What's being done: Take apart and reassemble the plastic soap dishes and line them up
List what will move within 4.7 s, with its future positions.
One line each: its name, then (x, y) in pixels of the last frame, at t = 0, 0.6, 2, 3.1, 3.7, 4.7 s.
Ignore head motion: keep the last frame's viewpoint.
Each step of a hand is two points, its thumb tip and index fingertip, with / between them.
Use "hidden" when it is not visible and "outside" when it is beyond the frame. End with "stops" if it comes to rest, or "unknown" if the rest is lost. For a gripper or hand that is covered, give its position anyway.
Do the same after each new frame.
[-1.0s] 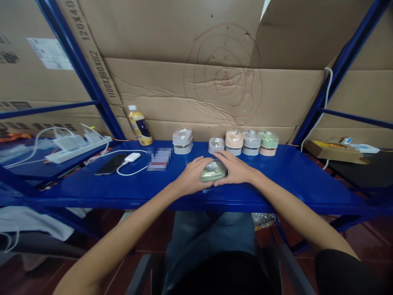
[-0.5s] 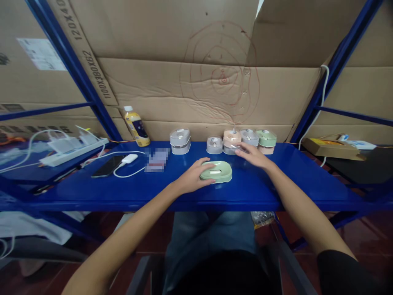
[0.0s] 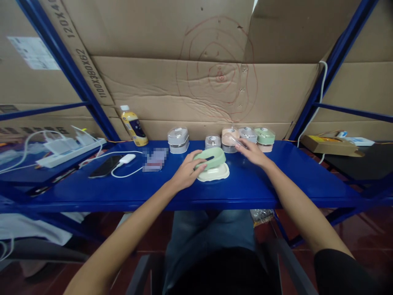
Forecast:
green soap dish: (211, 159) (217, 169) (203, 162) (215, 135) stops
grey soap dish: (178, 137) (178, 137) (178, 137) (178, 137) (179, 135) (217, 169)
clear soap dish lid: (236, 140) (233, 150) (203, 157) (215, 131) stops
clear soap dish lid: (178, 133) (178, 133) (178, 133) (178, 133) (180, 131) (236, 147)
left hand: (205, 165)/(207, 162) (214, 178)/(214, 164) (201, 172)/(199, 153) (212, 133)/(202, 128) (185, 138)/(173, 130) (208, 179)/(215, 164)
right hand: (234, 146)/(233, 142) (228, 155)/(227, 146) (247, 132)/(241, 134) (250, 130)/(244, 136) (246, 134)/(243, 141) (230, 154)/(229, 145)

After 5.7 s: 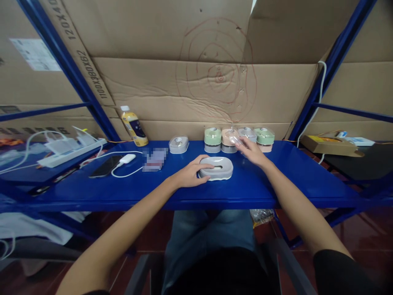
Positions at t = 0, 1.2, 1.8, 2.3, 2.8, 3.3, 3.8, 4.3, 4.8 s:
grey soap dish: (217, 169) (208, 168) (196, 146) stops
grey soap dish: (179, 145) (179, 145) (179, 145) (180, 147) (212, 172) (215, 169) (209, 153) (217, 168) (214, 168)
clear soap dish lid: (236, 141) (209, 164) (196, 142) stops
clear soap dish lid: (179, 141) (179, 141) (179, 141) (179, 144) (212, 168) (228, 148) (235, 139) (233, 142) (214, 164)
left hand: (209, 178)/(215, 168) (203, 181)/(206, 159) (200, 153)/(191, 143) (191, 159)/(183, 147) (210, 184)/(209, 162) (212, 178)/(215, 166) (202, 161)/(204, 158) (211, 177)/(212, 167) (214, 182)/(204, 154)
right hand: (234, 145)/(233, 141) (215, 177)/(211, 152) (219, 162)/(220, 152) (220, 161)/(219, 154) (215, 186)/(208, 156) (229, 154)/(228, 146) (232, 146)/(233, 139) (229, 148)/(231, 141) (216, 181)/(210, 159)

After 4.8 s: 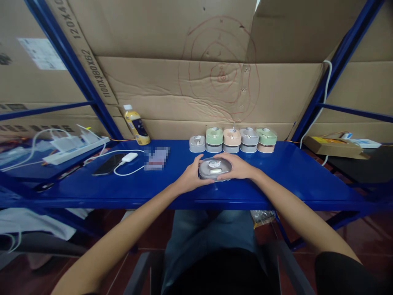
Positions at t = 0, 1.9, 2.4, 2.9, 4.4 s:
green soap dish: (214, 136) (214, 136) (198, 136) stops
grey soap dish: (197, 144) (197, 144) (182, 148) stops
grey soap dish: (215, 169) (196, 136) (181, 136) stops
grey soap dish: (214, 148) (214, 148) (198, 149) stops
pink soap dish: (232, 137) (232, 137) (215, 137) stops
grey soap dish: (231, 149) (231, 149) (215, 149) stops
grey soap dish: (249, 136) (249, 136) (233, 137) stops
grey soap dish: (249, 148) (249, 148) (233, 148) stops
green soap dish: (267, 137) (267, 137) (250, 137) (250, 136) (221, 167)
pink soap dish: (266, 149) (266, 149) (250, 148) (246, 145) (246, 145)
clear soap dish lid: (214, 132) (214, 132) (198, 132) stops
clear soap dish lid: (215, 165) (196, 132) (181, 132) stops
clear soap dish lid: (267, 133) (267, 133) (250, 132) (250, 133) (240, 143)
left hand: (215, 182)/(206, 154) (196, 131)/(188, 129) (178, 133)/(174, 132) (178, 135)/(169, 129) (219, 176)/(222, 158)

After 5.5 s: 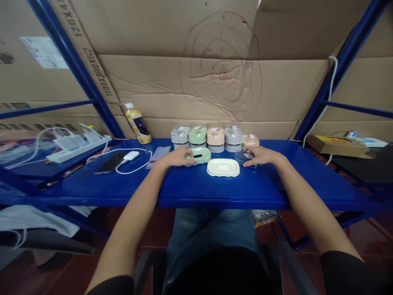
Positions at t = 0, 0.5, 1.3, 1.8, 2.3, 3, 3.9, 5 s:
green soap dish: (200, 156) (204, 146) (220, 153) (223, 163) (224, 166) (221, 165) (225, 169) (265, 144)
clear soap dish lid: (245, 157) (228, 158) (253, 144) (225, 159) (224, 162) (221, 162) (225, 165) (266, 140)
cream soap dish tray: (223, 168) (223, 168) (223, 168) (223, 168) (225, 177) hidden (229, 180) hidden
left hand: (197, 163)/(193, 161) (202, 151)/(200, 153) (218, 162)/(219, 154) (222, 174)/(218, 146) (222, 179)/(219, 145) (219, 180)/(219, 148) (220, 183)/(222, 149) (221, 176)/(223, 160)
right hand: (244, 167)/(241, 154) (226, 169)/(222, 152) (260, 145)/(246, 141) (227, 168)/(221, 151) (223, 175)/(218, 157) (223, 179)/(218, 154) unknown

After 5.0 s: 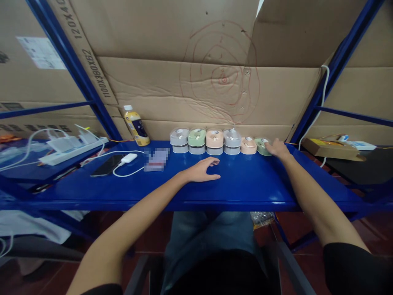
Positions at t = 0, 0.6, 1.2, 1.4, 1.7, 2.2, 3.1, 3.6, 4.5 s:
pink soap dish: (248, 146) (248, 146) (251, 156) (246, 159) (224, 169) (217, 169) (207, 164) (201, 156) (221, 174)
clear soap dish lid: (248, 141) (248, 141) (250, 152) (246, 155) (223, 165) (234, 152) (236, 159) (237, 159) (222, 168)
left hand: (220, 178)/(222, 162) (219, 178)/(222, 165) (219, 178)/(221, 166) (220, 177)/(220, 161) (218, 183)/(219, 153) (211, 180)/(218, 158) (203, 173)/(208, 164) (200, 162)/(200, 159) (200, 165)/(200, 152)
right hand: (265, 142)/(274, 142) (255, 149)/(260, 138) (240, 154)/(252, 148) (242, 163)/(246, 153) (230, 185)/(220, 156) (231, 156)/(230, 149) (233, 169)/(236, 155) (233, 169)/(236, 156) (218, 182)/(216, 161)

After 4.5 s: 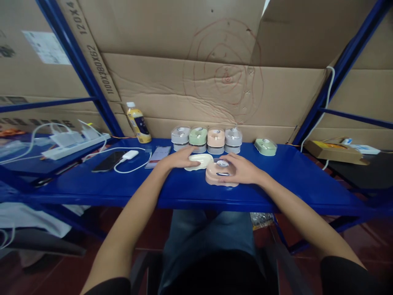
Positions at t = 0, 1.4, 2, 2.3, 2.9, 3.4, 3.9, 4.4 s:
grey soap dish: (233, 137) (233, 137) (233, 137) (233, 137) (233, 137) (233, 137) (232, 137) (223, 157)
pink soap dish: (222, 173) (225, 160) (222, 168) (220, 168) (253, 166) (249, 146) (248, 144) (248, 141)
clear soap dish lid: (223, 167) (228, 155) (223, 164) (220, 164) (253, 161) (250, 142) (249, 141) (248, 139)
cream soap dish tray: (198, 161) hidden (225, 179) hidden hidden hidden hidden hidden
right hand: (218, 182)/(217, 160) (224, 169)/(225, 147) (221, 177)/(217, 155) (218, 180)/(215, 157) (253, 177)/(253, 157) (248, 152)/(251, 141) (231, 146)/(232, 132) (240, 163)/(227, 147)

